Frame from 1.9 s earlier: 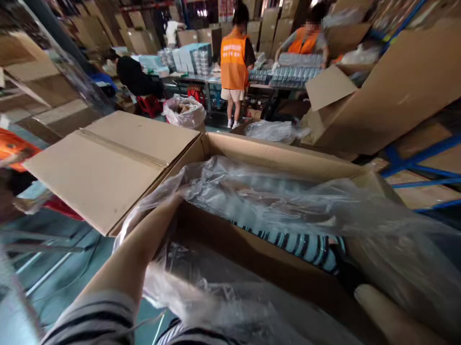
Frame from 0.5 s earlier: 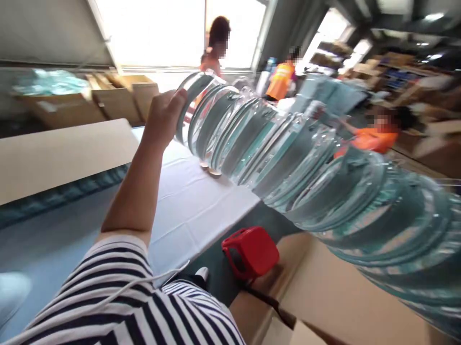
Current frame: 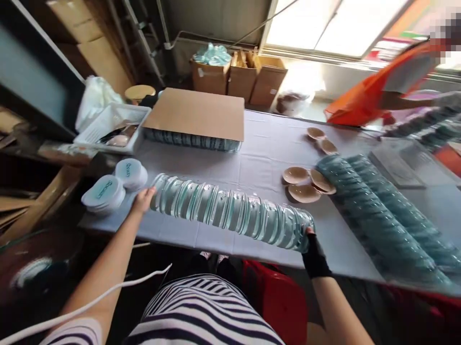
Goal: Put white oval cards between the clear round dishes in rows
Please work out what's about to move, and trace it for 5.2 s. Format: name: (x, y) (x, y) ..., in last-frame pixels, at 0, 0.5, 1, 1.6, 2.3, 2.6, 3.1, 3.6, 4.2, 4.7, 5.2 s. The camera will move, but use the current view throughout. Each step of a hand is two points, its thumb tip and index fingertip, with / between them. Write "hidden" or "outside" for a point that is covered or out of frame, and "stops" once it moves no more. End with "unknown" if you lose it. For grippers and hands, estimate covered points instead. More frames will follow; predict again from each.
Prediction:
row of clear round teal-rimmed dishes: (230, 212) (227, 211) (220, 207) (213, 204) (216, 207) (221, 205) (220, 207) stops
right hand: (311, 229)/(301, 225) (281, 210)/(287, 207) (165, 192)/(169, 192) (158, 194)/(161, 195) (165, 208)/(169, 211) (175, 192)/(177, 193) (170, 228)/(172, 227) (188, 194)/(190, 194) (185, 211)/(188, 215) (187, 201)/(189, 204) (184, 209)/(187, 211)

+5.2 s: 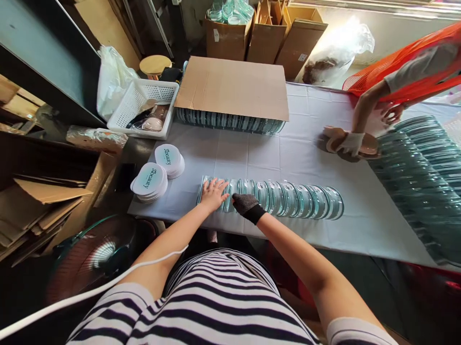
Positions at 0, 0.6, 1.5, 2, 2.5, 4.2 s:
row of clear round teal-rimmed dishes: (269, 198) (271, 198) (271, 196) (273, 197) hidden (276, 188)
left hand: (227, 193)/(228, 183) (229, 201)/(229, 183) (226, 210)/(229, 185) unknown
right hand: (233, 199)/(233, 200) (234, 193)/(235, 195) (235, 189)/(235, 191) (233, 209)/(232, 210) unknown

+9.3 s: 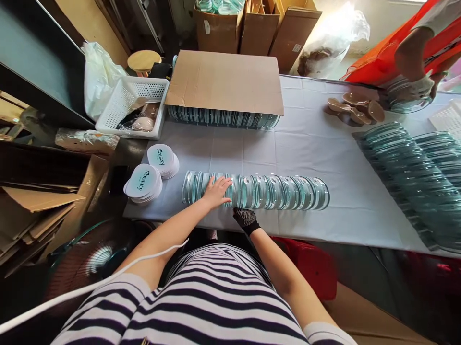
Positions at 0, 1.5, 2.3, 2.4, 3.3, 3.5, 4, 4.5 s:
left hand: (229, 199)/(233, 183) (242, 200)/(245, 181) (255, 203)/(256, 181) (255, 203)/(255, 181) (270, 201)/(270, 183) (270, 202)/(269, 184) (282, 202)/(279, 181) (286, 203)/(281, 184)
right hand: (234, 212)/(234, 211) (252, 207)/(252, 208) (261, 196)/(259, 196) (261, 206)/(259, 207) (271, 185)/(270, 183) (276, 207)/(274, 207) (288, 192)/(285, 193) (289, 191)/(286, 192)

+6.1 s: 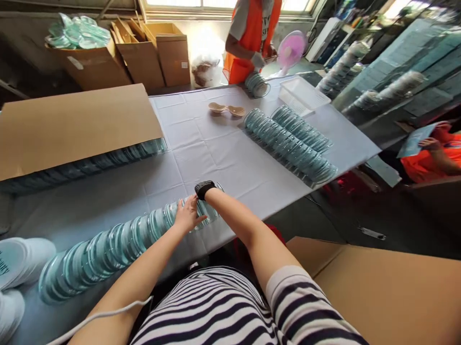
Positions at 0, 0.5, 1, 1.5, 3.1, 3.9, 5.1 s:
row of clear round teal-rimmed dishes: (137, 238) (147, 235) (144, 236) (159, 225) hidden (145, 235) (145, 235)
bunch of white oval printed cards: outside outside outside hidden outside outside (82, 310)
left hand: (204, 214)/(200, 197) (205, 215)/(201, 200) (214, 213)/(209, 193) (216, 209)/(210, 193) outside outside (81, 313)/(95, 293)

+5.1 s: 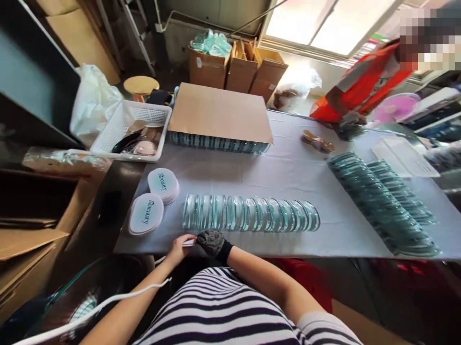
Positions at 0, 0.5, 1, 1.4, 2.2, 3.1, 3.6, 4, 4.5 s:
bunch of white oval printed cards: (192, 243) (240, 223) (294, 228) (306, 228) (308, 237) (324, 244) (322, 236) (306, 224) (298, 213)
single white oval printed card: hidden hidden hidden hidden hidden hidden (327, 234) (314, 223) (346, 234)
left hand: (191, 245)/(199, 237) (240, 225)/(236, 220) (294, 224)/(297, 227) (307, 221)/(300, 219) (312, 239)/(300, 234) unknown
right hand: (204, 242)/(199, 238) (247, 227)/(246, 215) (336, 211)/(314, 194) (323, 218)/(310, 210) (326, 231)/(312, 225) (343, 241)/(322, 236) (340, 237)/(319, 233) (331, 225)/(321, 214) (354, 244)/(342, 243)

